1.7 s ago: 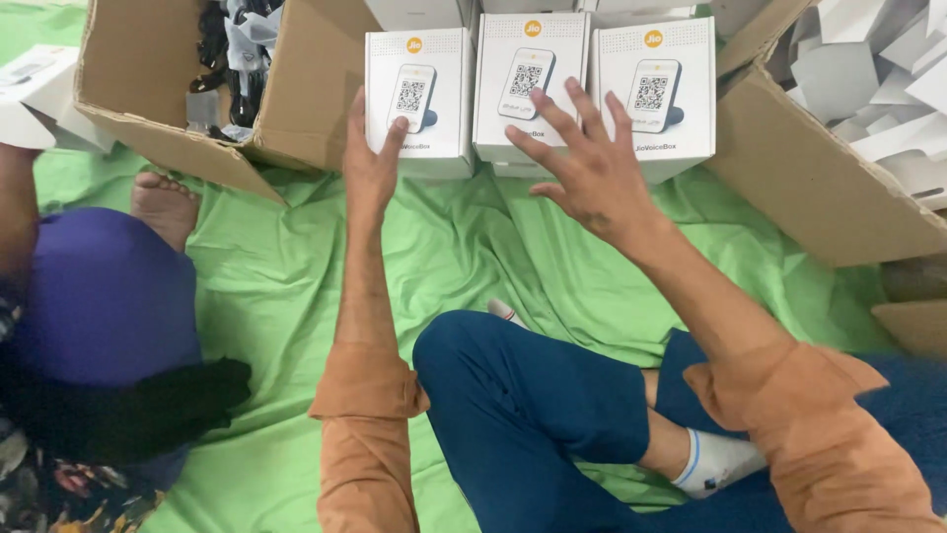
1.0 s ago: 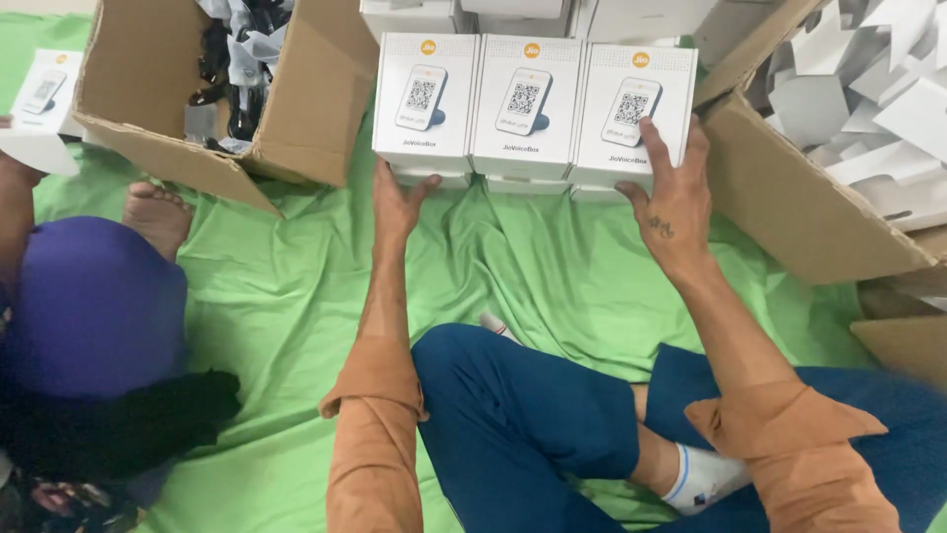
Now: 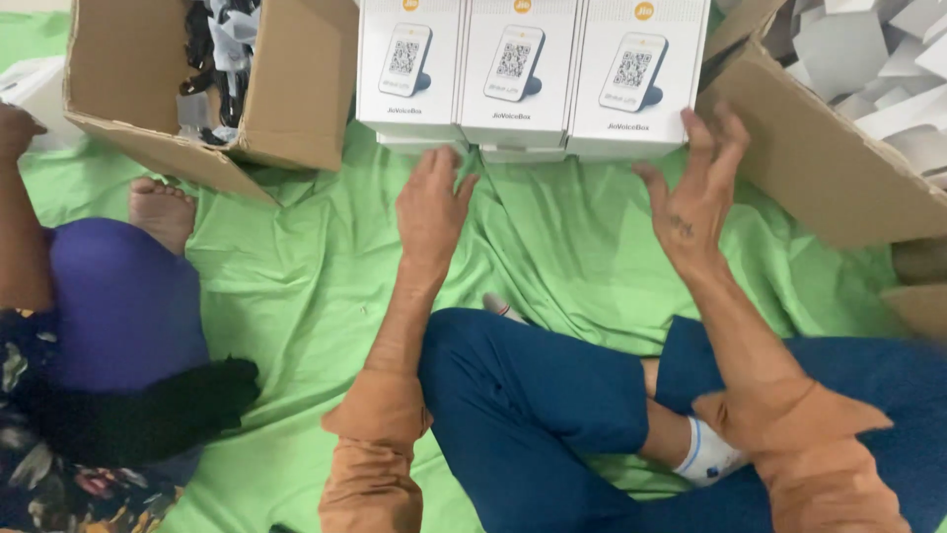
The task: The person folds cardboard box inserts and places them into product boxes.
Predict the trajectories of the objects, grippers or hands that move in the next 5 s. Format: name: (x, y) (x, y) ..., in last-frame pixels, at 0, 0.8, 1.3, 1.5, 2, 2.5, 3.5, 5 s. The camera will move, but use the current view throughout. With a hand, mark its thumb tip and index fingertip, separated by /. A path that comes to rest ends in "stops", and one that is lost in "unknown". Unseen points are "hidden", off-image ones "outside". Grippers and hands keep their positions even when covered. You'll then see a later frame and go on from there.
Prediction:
white Jio product box: (37, 101) (37, 101) (37, 101) (37, 101) (37, 101) (37, 101) (579, 277) (750, 399)
left hand: (479, 187)/(456, 170) (612, 311)/(607, 286) (599, 309)/(593, 282) (600, 311)/(593, 283) (600, 312)/(592, 290) (499, 412)/(489, 375) (515, 259)/(490, 237) (686, 422)/(691, 392)
right hand: (640, 169)/(692, 118) (683, 302)/(706, 259) (666, 309)/(678, 290) (666, 308)/(676, 291) (666, 309)/(676, 290) (558, 301)/(561, 272) (614, 270)/(626, 223) (931, 280)/(938, 275)

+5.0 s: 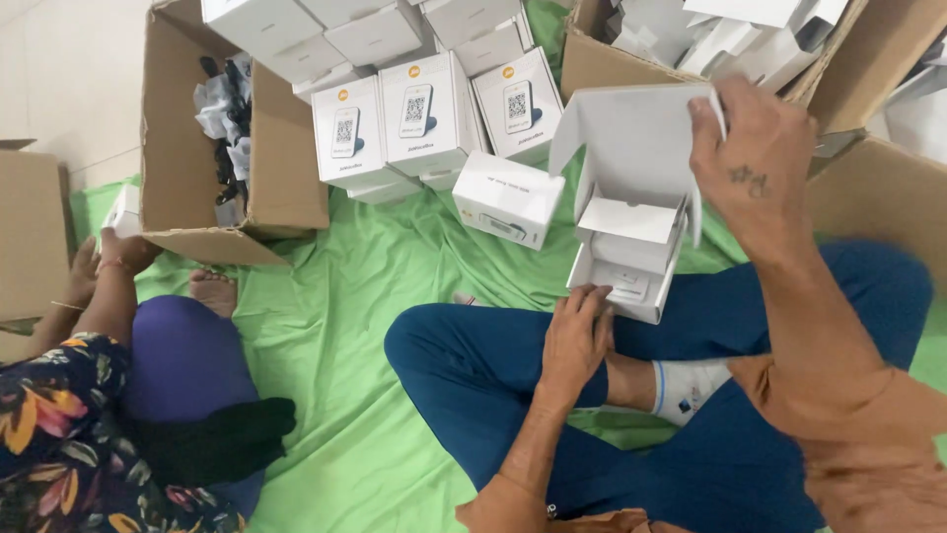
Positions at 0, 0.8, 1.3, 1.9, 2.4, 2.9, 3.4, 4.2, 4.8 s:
white Jio product box: (507, 200) (525, 135) (484, 80) (487, 71) (501, 53) stops
white Jio product box: (627, 255) (595, 236) (595, 236) (595, 236) (619, 236) (610, 249) (589, 252) (666, 261) (666, 261)
large white cardboard insert with hole: (629, 225) (629, 225) hidden hidden (620, 219) (597, 226) (585, 240) (851, 191) outside
left hand: (612, 309)/(609, 282) (513, 194)/(516, 176) (415, 173)/(356, 168) (408, 156)/(321, 154) (597, 243)/(601, 215) (547, 285)/(532, 251) (549, 272)/(537, 261) (816, 193)/(791, 159) (857, 77)/(868, 40)
right hand: (704, 105)/(713, 101) (525, 203)/(527, 141) (513, 152)/(500, 89) (527, 122)/(509, 80) (614, 252)/(625, 200) (583, 252)/(576, 212) (593, 251)/(579, 214) (908, 202)/outside outside

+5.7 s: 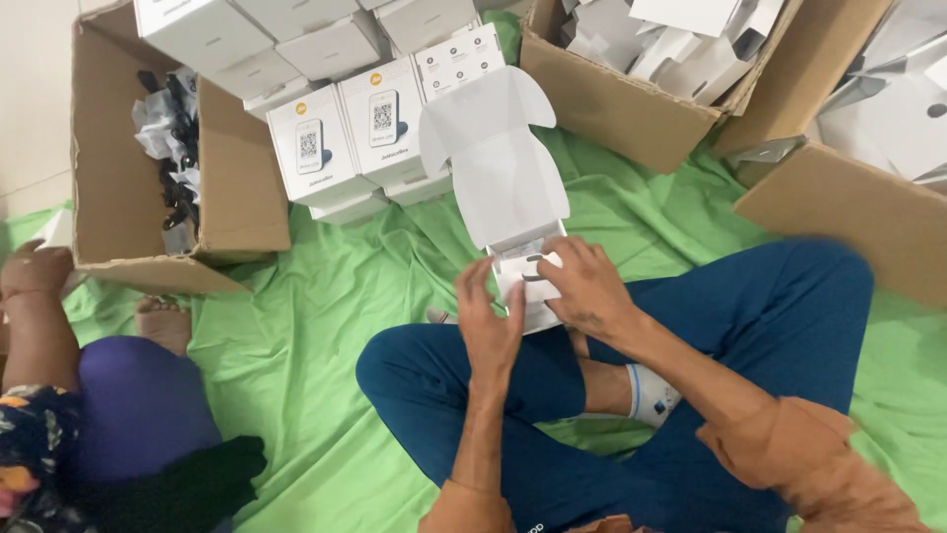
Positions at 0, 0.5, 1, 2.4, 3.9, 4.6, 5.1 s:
white Jio product box: (530, 278) (584, 278) (537, 281) (529, 293) (510, 273) (556, 274) (556, 274)
small white cardboard insert: (527, 274) outside hidden hidden hidden hidden hidden
white QR code leaflet: (588, 292) (588, 292) (537, 267) (519, 291) (571, 289) outside outside
left hand: (522, 287)/(498, 259) (657, 10)/outside (536, 294)/(535, 282) (493, 316)/(488, 293) (523, 280)/(514, 247) outside outside
right hand: (556, 299)/(546, 271) (686, 39)/outside (541, 290)/(531, 278) (537, 295)/(533, 287) (583, 293)/(582, 285) outside outside

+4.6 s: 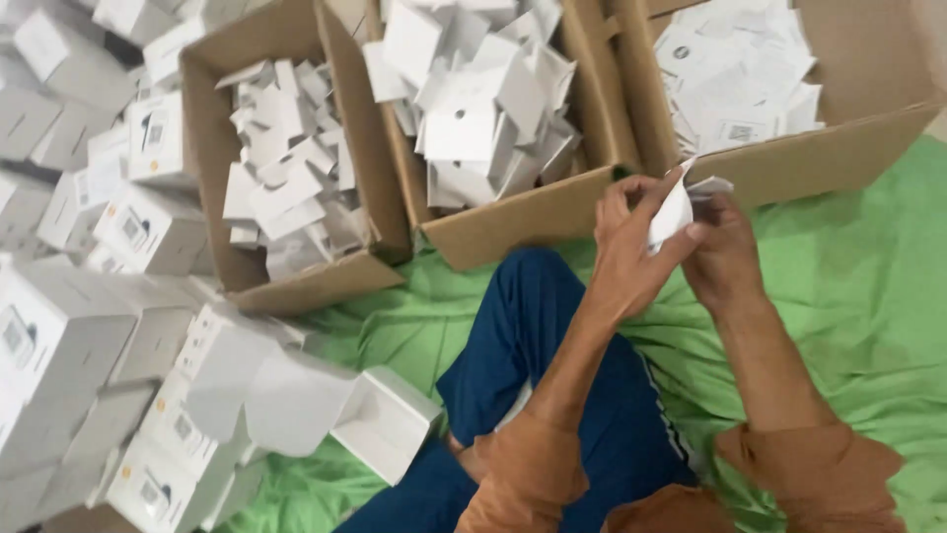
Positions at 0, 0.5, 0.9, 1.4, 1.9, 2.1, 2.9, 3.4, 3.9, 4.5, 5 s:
white Jio product box: (385, 422) (385, 422) (385, 422) (422, 399) (414, 384) (411, 369) (380, 399) (372, 404) (394, 392) (305, 412) (171, 352)
white QR code leaflet: (673, 212) (805, 19) hidden hidden hidden hidden hidden hidden hidden hidden hidden
left hand: (693, 235)/(671, 175) (761, 98)/(744, 73) (534, 305)/(519, 282) (357, 396)/(350, 380) (406, 405)/(379, 376) (417, 393)/(373, 373) (377, 421)/(345, 398) (379, 423)/(349, 392) (406, 418)/(374, 394) (370, 432)/(321, 416) (287, 381)/(239, 379)
right hand: (673, 218)/(676, 187) (782, 56)/(847, 2) (718, 159)/(727, 142) (385, 337)/(380, 328) (471, 383)/(419, 355) (482, 383)/(418, 350) (440, 389)/(403, 351) (432, 391)/(395, 352) (456, 375)/(429, 342) (394, 408)/(348, 353) (296, 344)/(252, 303)

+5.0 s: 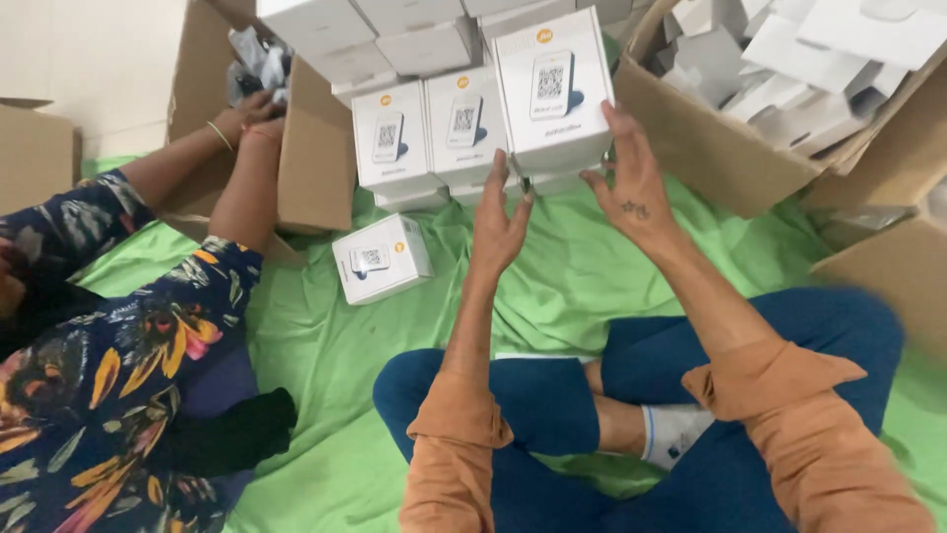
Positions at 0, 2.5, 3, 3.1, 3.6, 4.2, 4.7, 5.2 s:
white Jio product box: (553, 92) (601, 174) stops
white Jio product box: (380, 258) (561, 309) (546, 319) (577, 332) (604, 320) (627, 259) (609, 296) (624, 315)
left hand: (523, 202)/(492, 158) outside (334, 487)/(335, 464) (475, 383)/(461, 361) (576, 366)/(547, 355) (597, 302)/(559, 286) (587, 291)/(561, 278) (611, 358)/(575, 329)
right hand: (582, 184)/(604, 110) (580, 286)/(583, 254) (561, 271)/(560, 246) (585, 281)/(576, 258) (643, 342)/(660, 313) (654, 307)/(658, 284) (625, 300)/(634, 257) (663, 303)/(652, 295)

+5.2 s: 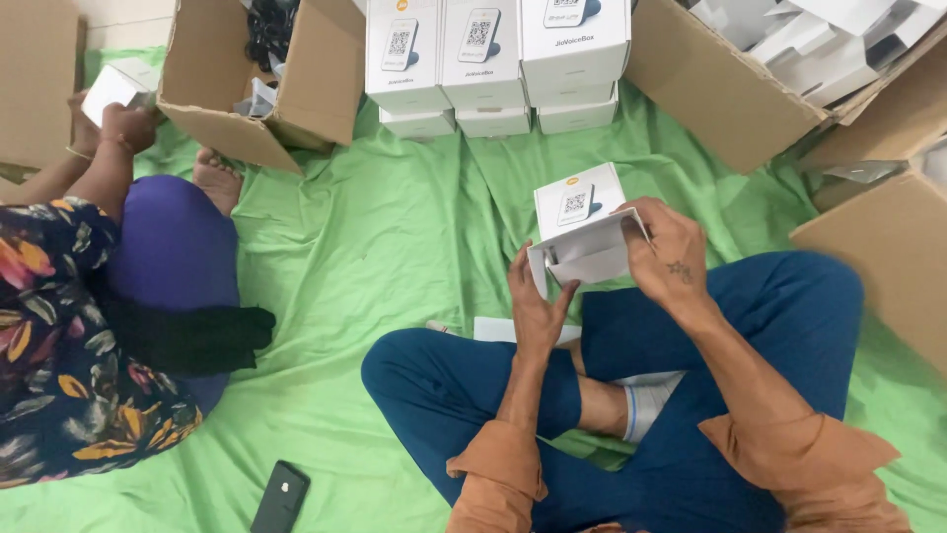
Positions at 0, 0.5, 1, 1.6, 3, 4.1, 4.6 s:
white Jio product box: (583, 230) (561, 254) (570, 255) (573, 274) (598, 264) (629, 223) (576, 247)
large white cardboard insert with hole: (591, 167) (591, 167) (564, 252) (574, 267) outside outside hidden
small white cardboard insert: hidden hidden hidden hidden (598, 259) outside hidden
left hand: (570, 281)/(536, 249) (552, 275)/(512, 252) (545, 295)/(526, 254) (563, 290)/(540, 249) (574, 268)/(572, 246) outside (556, 253)/(553, 223)
right hand: (626, 221)/(616, 213) (618, 197)/(626, 187) (580, 284)/(567, 222) (605, 282)/(605, 227) (807, 301)/(824, 274) outside (569, 263)/(562, 226)

